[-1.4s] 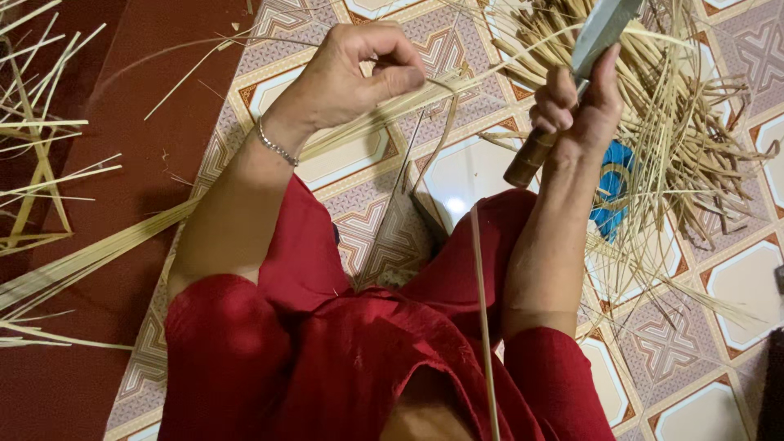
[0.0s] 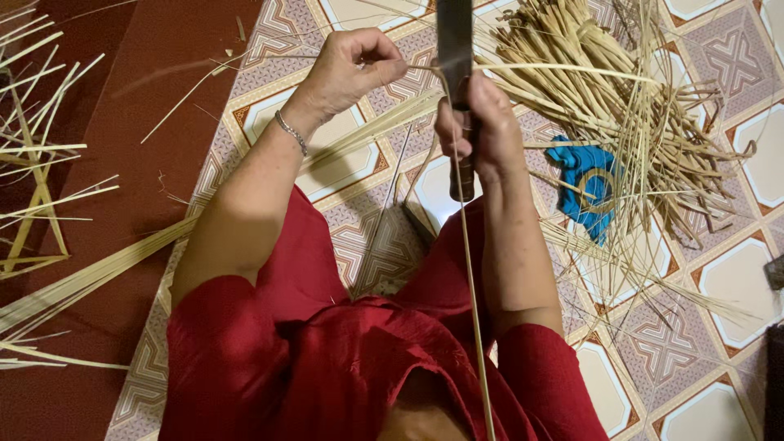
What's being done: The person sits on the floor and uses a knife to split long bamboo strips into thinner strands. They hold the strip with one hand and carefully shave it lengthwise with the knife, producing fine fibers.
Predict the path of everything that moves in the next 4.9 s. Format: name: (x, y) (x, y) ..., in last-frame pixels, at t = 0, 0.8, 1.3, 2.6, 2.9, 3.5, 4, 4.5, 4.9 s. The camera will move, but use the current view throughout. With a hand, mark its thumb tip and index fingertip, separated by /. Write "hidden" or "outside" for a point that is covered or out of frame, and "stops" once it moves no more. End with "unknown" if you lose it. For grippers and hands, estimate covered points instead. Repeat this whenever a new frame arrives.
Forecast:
knife with wooden handle: (457, 81) (479, 54) (480, 52) (409, 374) (438, 325) (546, 132) (545, 99) (535, 73) (543, 53)
long thin bamboo strip: (435, 67) (435, 37) (425, 35) (453, 363) (471, 307) (434, 182) (417, 133) (425, 109) (418, 85)
left hand: (406, 69)/(400, 67) (392, 54)/(391, 55) (386, 44)/(384, 43) (391, 313)/(397, 300) (418, 248)/(417, 235) (417, 173)/(408, 171) (400, 127)/(394, 119) (406, 107)/(401, 102) (399, 89)/(393, 87)
right hand: (472, 72)/(440, 80) (500, 33)/(474, 42) (502, 40)/(460, 31) (469, 367)/(412, 350) (515, 308)/(439, 300) (578, 131)/(522, 114) (583, 83)/(533, 76) (567, 55)/(527, 62) (571, 38)/(536, 47)

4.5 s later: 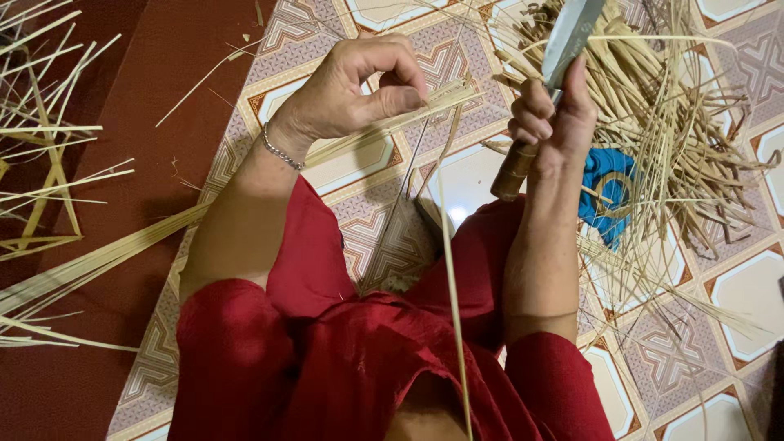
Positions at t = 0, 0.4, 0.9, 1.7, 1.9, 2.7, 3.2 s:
knife with wooden handle: (555, 76) (564, 55) (588, 48) (477, 71) (479, 64) (470, 32) (457, 53)
long thin bamboo strip: (441, 108) (434, 82) (427, 58) (444, 63) (448, 52) (433, 29) (439, 42)
left hand: (423, 107)/(419, 100) (417, 86)/(411, 84) (401, 65)/(398, 64) (421, 64)/(416, 62) (423, 64)/(423, 60) (387, 37)/(395, 42) (415, 49)/(420, 43)
right hand: (589, 59)/(548, 64) (594, 41)/(557, 48) (624, 38)/(584, 30) (499, 68)/(454, 63) (503, 48)/(454, 48) (491, 17)/(453, 20) (481, 44)/(440, 46)

